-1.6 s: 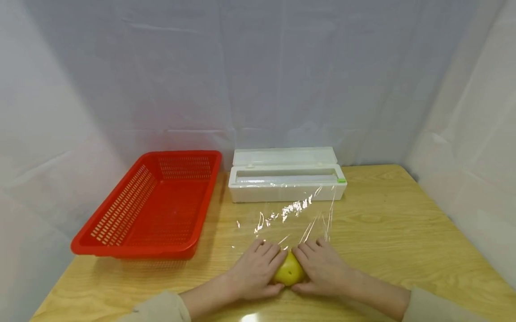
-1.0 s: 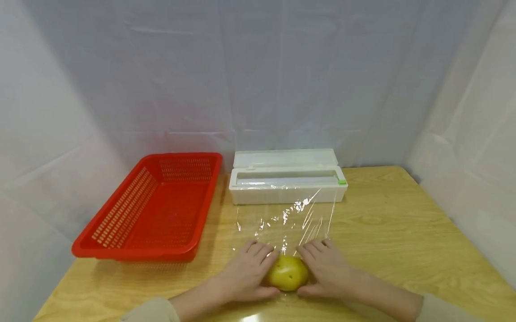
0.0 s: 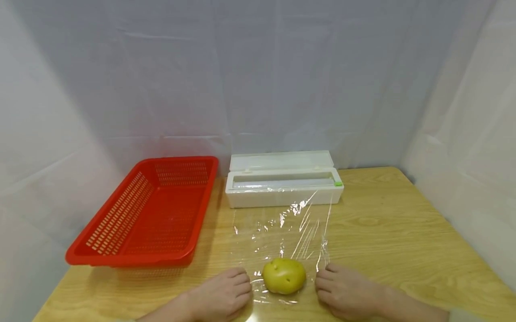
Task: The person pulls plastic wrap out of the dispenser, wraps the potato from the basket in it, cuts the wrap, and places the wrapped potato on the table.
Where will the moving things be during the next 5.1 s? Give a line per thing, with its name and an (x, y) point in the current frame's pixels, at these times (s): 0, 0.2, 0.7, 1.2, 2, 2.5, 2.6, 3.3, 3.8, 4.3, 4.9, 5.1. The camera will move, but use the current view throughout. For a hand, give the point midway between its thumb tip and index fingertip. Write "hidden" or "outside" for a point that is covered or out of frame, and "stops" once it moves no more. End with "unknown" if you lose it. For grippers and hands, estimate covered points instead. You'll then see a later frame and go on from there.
yellow potato: (284, 276) (284, 276) (284, 276) (284, 276) (282, 275) (281, 275) (281, 274) (282, 272) (281, 267) (282, 264) (285, 260) (285, 259)
clear plastic wrap sheet: (281, 243) (281, 243) (282, 239) (281, 239) (281, 238) (281, 238) (281, 238) (281, 234) (281, 231) stops
left hand: (244, 296) (242, 296) (240, 283) (239, 280) (240, 276) (263, 275) (267, 273) (274, 267) (273, 260) (272, 257) (277, 264) (276, 262)
right hand: (313, 294) (312, 293) (313, 273) (301, 274) (275, 272) (275, 271) (275, 271) (274, 268) (276, 266) (278, 260) (278, 257) (279, 254)

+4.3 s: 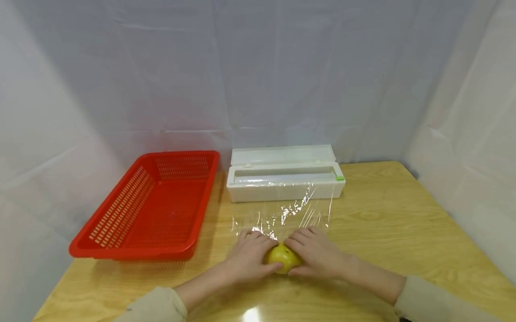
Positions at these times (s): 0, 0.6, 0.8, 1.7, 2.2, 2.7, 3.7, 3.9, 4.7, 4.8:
yellow potato: (283, 259) (286, 254) (286, 253) (286, 247) (287, 245) (285, 241) (285, 237) (284, 235) stops
clear plastic wrap sheet: (282, 224) (282, 222) (282, 222) (282, 219) (283, 219) (282, 216) (282, 212) stops
left hand: (273, 251) (278, 258) (277, 256) (278, 243) (277, 239) (276, 235) (274, 235) (273, 235) stops
right hand: (279, 254) (279, 251) (280, 249) (283, 244) (283, 244) (280, 238) (278, 232) stops

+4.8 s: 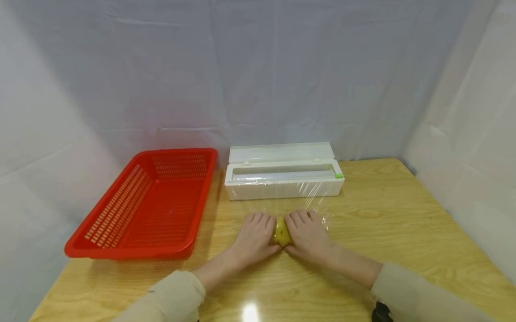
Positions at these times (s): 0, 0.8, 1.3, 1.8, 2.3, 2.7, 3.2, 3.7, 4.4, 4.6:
yellow potato: (281, 232) (282, 230) (282, 228) (280, 227) (282, 226) (283, 223) (283, 222) (284, 221) (280, 218) (281, 216)
left hand: (270, 230) (271, 229) (270, 227) (270, 226) (273, 224) (271, 222) (270, 220) (271, 220) stops
right hand: (278, 231) (275, 228) (275, 225) (275, 226) (274, 222) (279, 222) (284, 223) (292, 216) (276, 216) (275, 213)

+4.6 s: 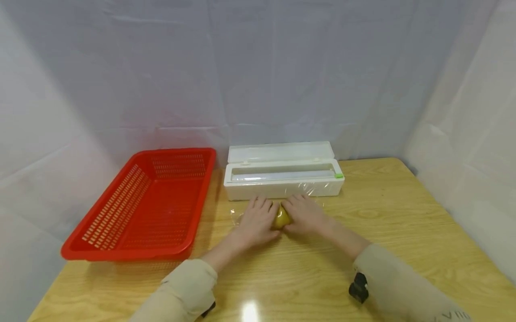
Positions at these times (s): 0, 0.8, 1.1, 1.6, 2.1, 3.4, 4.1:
yellow potato: (281, 216) (278, 208) (280, 207) (279, 205) (282, 205) stops
left hand: (272, 216) (268, 206) (269, 203) (269, 202) (272, 204) (277, 207) (275, 202)
right hand: (275, 214) (273, 206) (273, 204) (274, 201) (278, 203) (284, 208) (294, 197)

